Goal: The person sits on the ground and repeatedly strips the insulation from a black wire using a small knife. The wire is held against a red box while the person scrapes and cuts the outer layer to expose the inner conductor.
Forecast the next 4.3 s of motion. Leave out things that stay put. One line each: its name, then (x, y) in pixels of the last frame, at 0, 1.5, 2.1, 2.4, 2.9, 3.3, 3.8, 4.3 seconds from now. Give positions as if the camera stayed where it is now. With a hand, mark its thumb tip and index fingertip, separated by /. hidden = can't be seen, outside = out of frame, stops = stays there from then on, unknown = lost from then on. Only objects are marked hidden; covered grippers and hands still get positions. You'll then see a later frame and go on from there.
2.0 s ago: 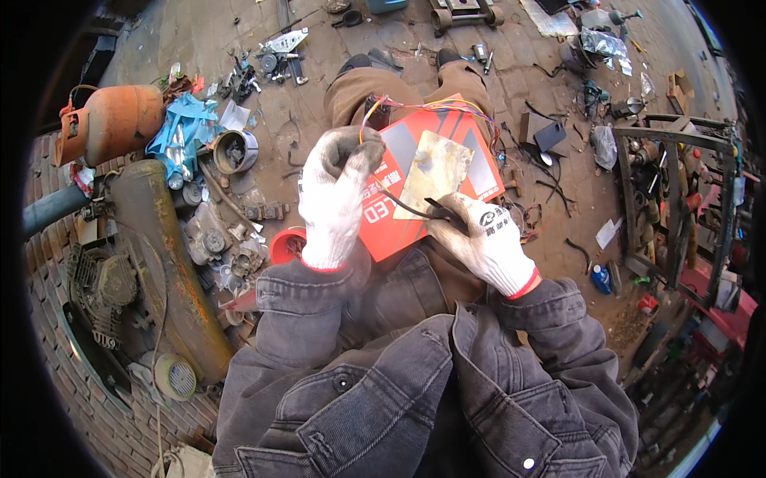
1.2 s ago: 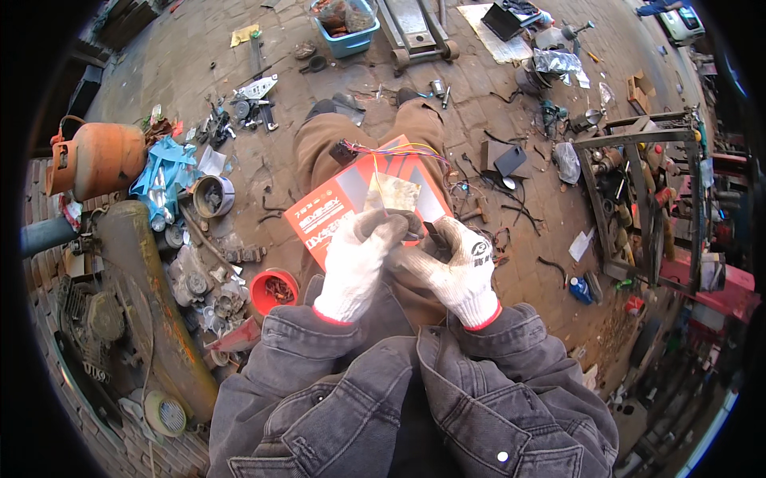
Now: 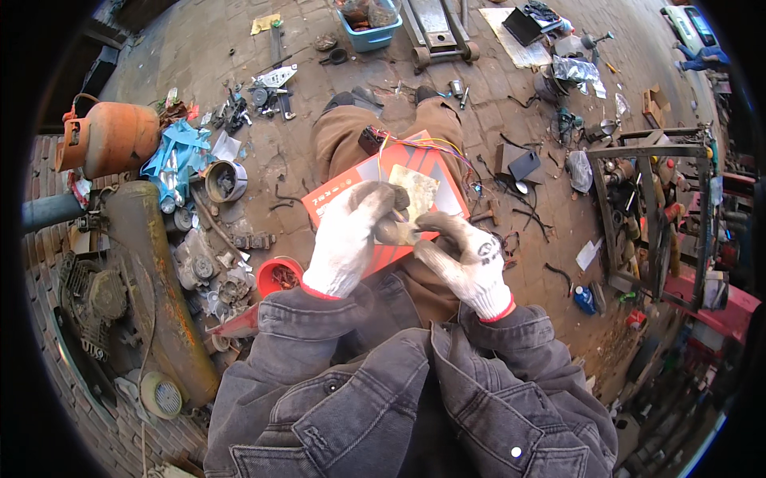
black-sheathed wire harness with colored leads: (397, 212) (389, 244) (384, 230) (381, 228) (383, 196) (377, 194) (378, 195) (373, 190)
small dark knife: hidden hidden hidden hidden (431, 206) (394, 195) (405, 190) (381, 193)
left hand: (383, 195)/(398, 194) (386, 255)/(394, 252) (374, 245)/(372, 203) (359, 223)/(373, 202) (357, 194)/(362, 180) stops
right hand: (422, 255)/(425, 229) (415, 253)/(413, 238) (408, 249)/(415, 242) (404, 248)/(413, 236) (427, 230)/(429, 206) (407, 215)/(401, 204) (420, 207)/(413, 186) (401, 210)/(387, 185)

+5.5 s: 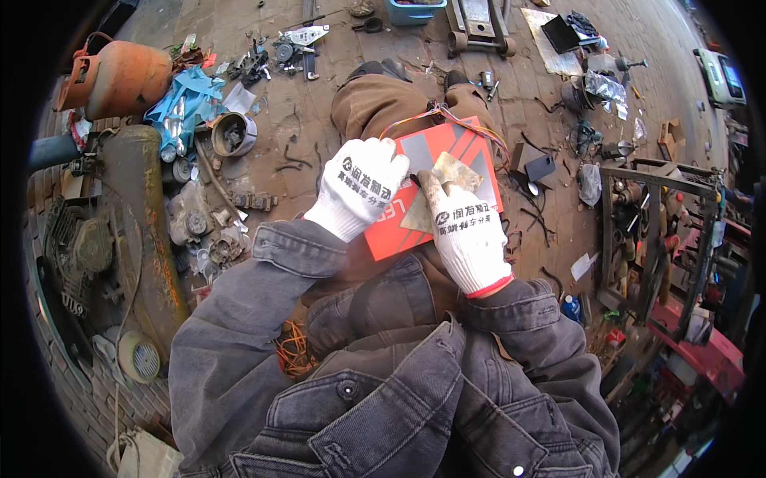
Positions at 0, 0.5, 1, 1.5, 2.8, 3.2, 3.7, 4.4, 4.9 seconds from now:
small dark knife: (418, 182) (419, 181) (420, 183) (423, 189) (434, 197) hidden hidden hidden hidden
right hand: (442, 209)/(428, 172) (438, 199)/(428, 172) (441, 218)/(428, 177) (449, 215)/(430, 178) (461, 224)/(443, 190) (463, 225)/(445, 192) (468, 229)/(452, 198) (480, 235)/(462, 205) (480, 240)/(464, 205)

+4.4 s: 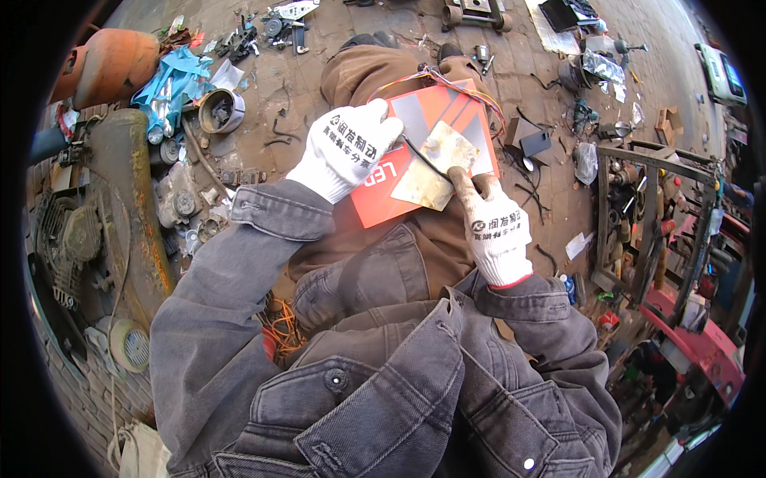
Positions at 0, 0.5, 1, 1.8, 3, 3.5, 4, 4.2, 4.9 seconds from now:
black-sheathed wire harness with colored leads: (415, 151) (416, 152) (416, 155) (415, 154) (418, 153) (418, 151) (425, 126) (455, 113) (464, 144)
left hand: (386, 141)/(389, 131) (384, 145)/(389, 136) (380, 146)/(388, 134) (390, 143)/(384, 133) (387, 141)/(384, 129) (392, 139)/(392, 131) (394, 119)/(405, 112) (411, 101)/(417, 92) (441, 148)/(443, 142)
right hand: (475, 204)/(457, 171) (475, 208)/(459, 171) (476, 213)/(461, 173) (481, 222)/(470, 184) (517, 231)/(515, 207) (434, 188)/(445, 151) (444, 156)/(449, 122) (473, 143)/(497, 117) (458, 160)/(447, 162)

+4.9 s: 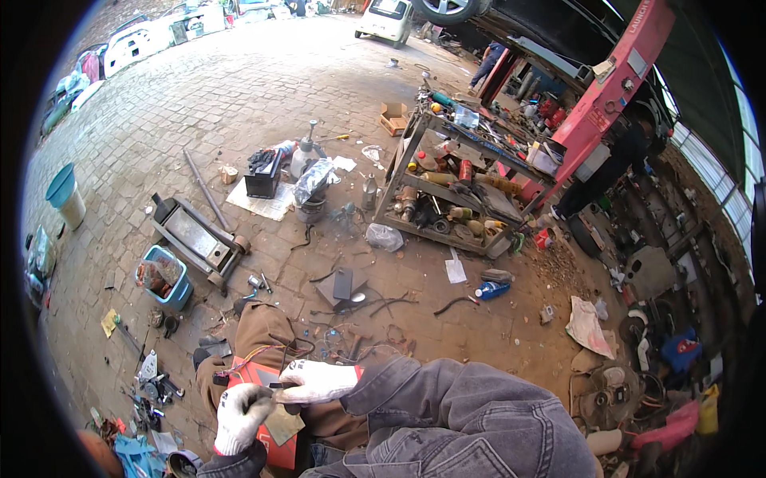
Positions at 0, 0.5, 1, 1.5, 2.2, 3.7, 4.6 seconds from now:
black-sheathed wire harness with colored leads: (273, 387) (257, 387) (280, 378) (283, 378) (298, 372) (283, 378) (267, 397)
small dark knife: hidden hidden hidden (329, 374) (318, 374) hidden (309, 351)
left hand: (267, 403)/(267, 397) (225, 357)/(220, 366) (223, 358)/(215, 361) (234, 355)/(229, 369) (240, 371)/(222, 354) (254, 365)/(247, 357) (255, 423)/(262, 419)
right hand: (276, 402)/(283, 400) (279, 420)/(282, 416) (360, 411)/(363, 413) (326, 369)/(324, 370) (305, 396)/(310, 393) (312, 413)/(316, 413) (302, 371)/(299, 349)

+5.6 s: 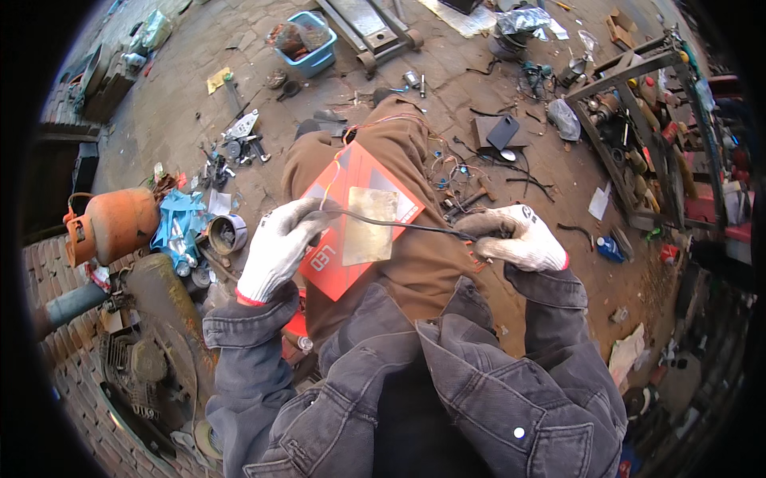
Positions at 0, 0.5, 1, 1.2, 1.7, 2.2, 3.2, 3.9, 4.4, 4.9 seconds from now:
black-sheathed wire harness with colored leads: (365, 220) (357, 215) (368, 215) (369, 220) (341, 217) (329, 232) (362, 211) (355, 209) stops
small dark knife: hidden hidden (469, 222) (479, 202) hidden hidden hidden (373, 210) (366, 214) (362, 215)
left hand: (315, 225)/(325, 210) (320, 225)/(324, 207) (332, 231)/(334, 217) (330, 236)/(336, 219) (323, 224)/(324, 210) (313, 237)/(316, 216) (329, 210)/(327, 195) (344, 201)/(336, 184) (345, 200)/(340, 182) (345, 195)/(342, 180)
right hand: (481, 252)/(460, 228) (473, 254)/(458, 235) (471, 240)/(468, 218) (461, 216)/(458, 193) (367, 237)/(356, 199) (351, 252)/(350, 229) (411, 254)/(419, 234) (388, 239)/(373, 202) (379, 237)/(363, 205) (371, 237)/(356, 207)

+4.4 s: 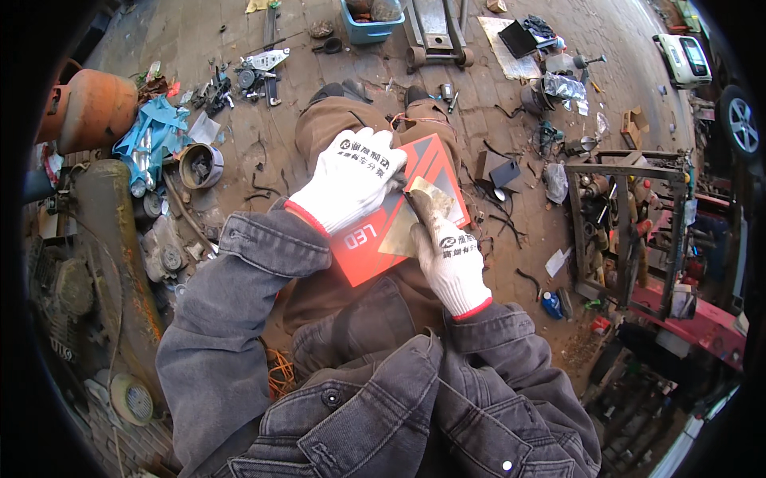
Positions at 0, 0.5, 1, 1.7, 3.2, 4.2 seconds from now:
small dark knife: (414, 207) (416, 208) (420, 206) (419, 205) (421, 214) (426, 218)
right hand: (417, 234)/(417, 198) (415, 232)/(414, 198) (427, 231)/(427, 202) (430, 229)/(427, 195) (428, 231)/(433, 212) (439, 238)/(435, 211)

